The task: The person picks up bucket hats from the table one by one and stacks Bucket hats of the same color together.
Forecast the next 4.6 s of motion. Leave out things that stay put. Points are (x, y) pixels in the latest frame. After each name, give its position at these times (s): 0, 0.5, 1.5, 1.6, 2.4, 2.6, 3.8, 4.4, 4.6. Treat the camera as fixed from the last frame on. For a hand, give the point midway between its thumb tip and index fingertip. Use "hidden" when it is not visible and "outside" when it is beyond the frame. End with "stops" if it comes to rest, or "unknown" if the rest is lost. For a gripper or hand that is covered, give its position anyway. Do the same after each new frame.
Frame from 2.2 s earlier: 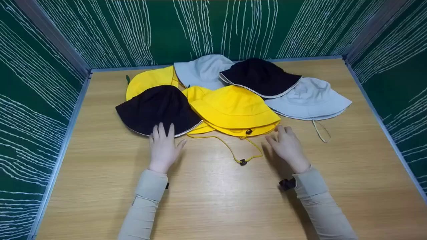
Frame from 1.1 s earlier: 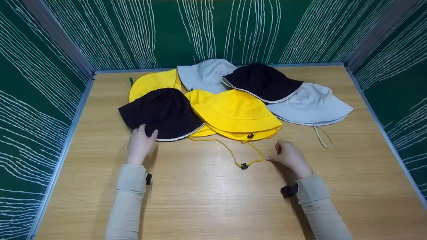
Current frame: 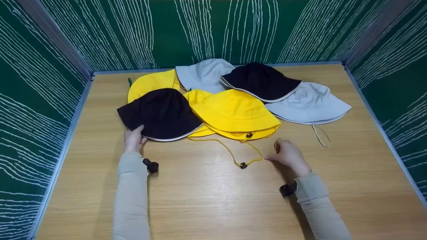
black bucket hat with white trim: (160, 114) (159, 113) (164, 106) (169, 106) (197, 119) (201, 122) (222, 138) (226, 160) (226, 159)
left hand: (143, 126) (143, 120) (157, 106) (161, 107) (189, 117) (191, 120) (177, 129) (204, 142) (207, 145)
right hand: (279, 153) (279, 151) (269, 141) (265, 137) (236, 136) (237, 136) (247, 129) (247, 147) (248, 149)

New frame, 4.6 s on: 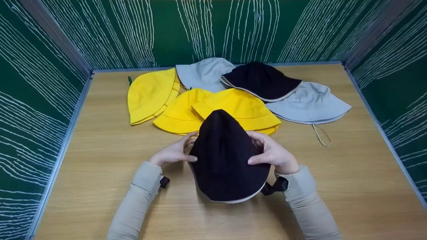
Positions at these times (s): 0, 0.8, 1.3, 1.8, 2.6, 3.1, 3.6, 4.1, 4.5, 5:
black bucket hat with white trim: (227, 159) (217, 154) (191, 159) (169, 163) (153, 165) stops
left hand: (207, 144) (182, 151) (159, 154) (140, 159) (124, 162) (123, 162) (122, 153) (147, 146) (191, 153) (228, 165)
right hand: (250, 148) (251, 143) (228, 147) (209, 153) (194, 157) (194, 157) (202, 153) (217, 149) (234, 148) (252, 138)

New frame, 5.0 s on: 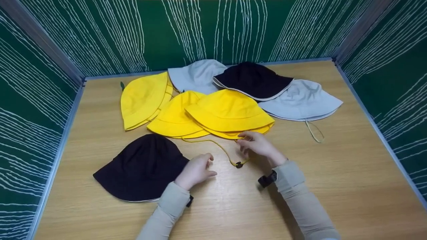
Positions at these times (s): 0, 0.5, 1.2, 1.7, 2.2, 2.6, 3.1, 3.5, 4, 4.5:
black bucket hat with white trim: (252, 80) (252, 80) (253, 79) (253, 79) (253, 76) (259, 75) (268, 82) (269, 83) (247, 112) (243, 120)
left hand: (223, 165) (231, 172) (230, 173) (230, 173) (231, 172) (231, 172) (232, 172) (230, 155) (218, 131) (225, 133)
right hand: (246, 138) (266, 105) (267, 94) (267, 93) (269, 88) (277, 80) (283, 89) (287, 99) (280, 125) (276, 135)

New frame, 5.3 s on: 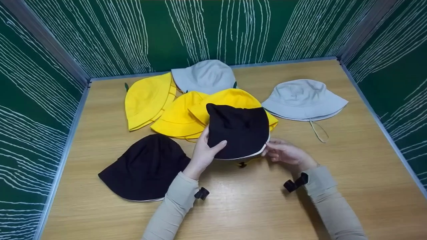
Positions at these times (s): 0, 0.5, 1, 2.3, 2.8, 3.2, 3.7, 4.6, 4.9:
black bucket hat with white trim: (239, 131) (241, 142) (239, 151) (216, 154) (188, 157) (166, 159) (153, 161) (153, 164) (146, 165)
left hand: (230, 129) (235, 132) (239, 140) (191, 147) (161, 155) (139, 160) (126, 166) (124, 166) (115, 164)
right hand: (275, 145) (282, 123) (265, 119) (259, 143) (236, 145) (213, 146) (195, 151) (197, 156) (191, 157)

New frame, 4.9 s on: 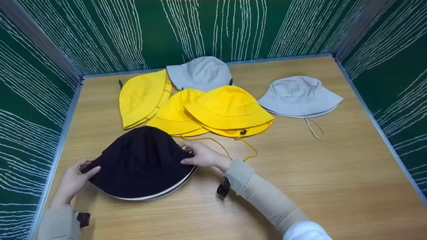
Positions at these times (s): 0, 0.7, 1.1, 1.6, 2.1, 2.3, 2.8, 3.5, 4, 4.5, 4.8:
left hand: (110, 163) (112, 168) (111, 169) (109, 167) (132, 155) (151, 157) (198, 164) (218, 176) stops
right hand: (188, 154) (191, 161) (194, 163) (195, 161) (209, 151) (221, 148) (246, 148) (265, 138) (274, 111) (267, 111) (267, 113)

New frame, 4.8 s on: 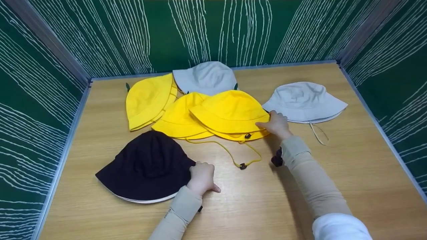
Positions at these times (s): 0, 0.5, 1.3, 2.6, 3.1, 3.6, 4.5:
yellow bucket hat with chin cord: (233, 115) (233, 114) (233, 115) (248, 145) (251, 146) (254, 147) (255, 153)
left hand: (224, 182) (224, 182) (225, 180) (216, 142) (217, 148) (219, 149) (223, 154)
right hand: (272, 118) (270, 120) (273, 115) (286, 137) (294, 137) (295, 137) (296, 145)

